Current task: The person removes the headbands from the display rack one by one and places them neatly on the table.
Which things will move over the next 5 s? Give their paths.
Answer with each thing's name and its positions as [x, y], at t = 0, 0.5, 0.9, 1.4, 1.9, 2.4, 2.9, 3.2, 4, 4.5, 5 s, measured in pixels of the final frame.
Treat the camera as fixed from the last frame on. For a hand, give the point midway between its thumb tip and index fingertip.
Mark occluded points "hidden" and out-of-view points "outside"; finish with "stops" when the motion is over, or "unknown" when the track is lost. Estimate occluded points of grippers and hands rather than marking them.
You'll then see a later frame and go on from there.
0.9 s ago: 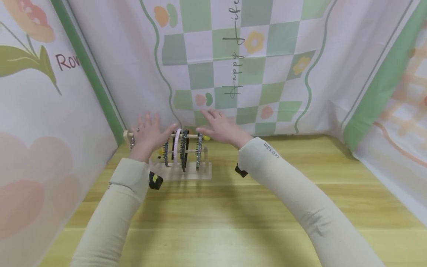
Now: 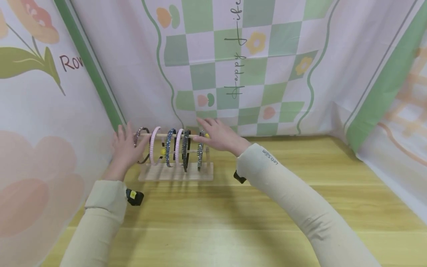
black headband with silver rhinestones: [200, 151] [200, 151] [200, 151] [200, 151] [201, 151] [202, 143] [206, 131] [211, 124] [232, 123] [240, 128] [244, 138]
left hand: [147, 128] [139, 143] [146, 159] [152, 169] [156, 173] stops
right hand: [204, 127] [203, 128] [203, 130] [204, 134] [206, 137] [209, 129] [216, 117] [223, 112] [248, 111] [258, 118] [260, 130]

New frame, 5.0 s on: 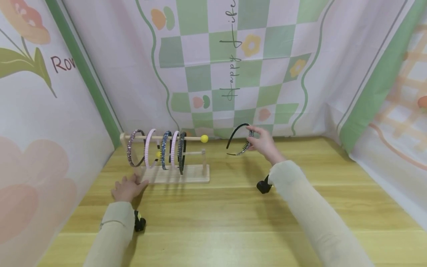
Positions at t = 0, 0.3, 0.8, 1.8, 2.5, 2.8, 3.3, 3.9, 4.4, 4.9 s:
black headband with silver rhinestones: [240, 139] [241, 144] [240, 150] [237, 158] [232, 161] stops
right hand: [256, 132] [257, 138] [256, 144] [252, 163] [241, 170] [240, 170] [240, 169] [241, 150] [237, 135] [223, 122]

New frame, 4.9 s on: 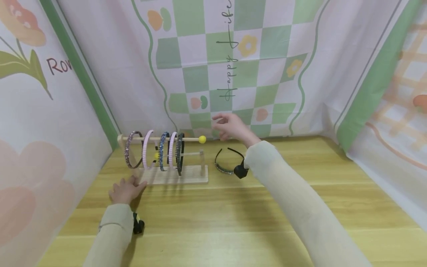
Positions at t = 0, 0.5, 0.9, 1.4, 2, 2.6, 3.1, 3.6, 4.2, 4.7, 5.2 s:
dark toothed headband: [180, 154] [180, 154] [180, 154] [180, 154] [180, 154] [183, 151] [187, 141] [193, 134] [207, 129] [222, 127] [235, 125]
right hand: [221, 122] [206, 123] [196, 128] [189, 135] [185, 139] [189, 138] [195, 130] [203, 123] [219, 117] [236, 115] [252, 115]

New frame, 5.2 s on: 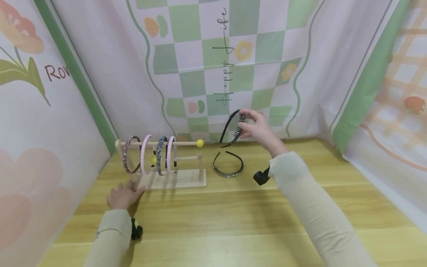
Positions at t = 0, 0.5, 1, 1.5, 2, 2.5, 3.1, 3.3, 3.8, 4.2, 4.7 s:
dark toothed headband: [232, 128] [245, 130] [256, 137] [263, 147] [264, 154] [264, 162] stops
right hand: [248, 118] [262, 120] [273, 129] [279, 141] [282, 153] [279, 168] [270, 173] [269, 172] [269, 169] [266, 151] [253, 130]

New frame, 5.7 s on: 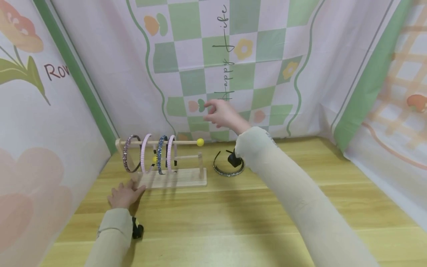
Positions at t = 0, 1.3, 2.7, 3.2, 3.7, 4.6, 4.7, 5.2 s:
pink headband with black teeth: [171, 154] [171, 154] [175, 151] [178, 145] [189, 137] [221, 132] [226, 132] [250, 131]
right hand: [212, 112] [176, 137] [178, 140] [183, 134] [195, 126] [232, 120] [238, 119] [264, 120]

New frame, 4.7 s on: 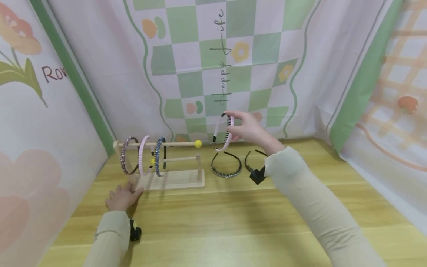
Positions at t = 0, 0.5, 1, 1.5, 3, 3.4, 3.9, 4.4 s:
pink headband with black teeth: [223, 133] [247, 132] [267, 132] [282, 139] [294, 162] stops
right hand: [235, 121] [261, 121] [285, 123] [299, 131] [310, 172] [309, 173] [308, 162] [295, 140]

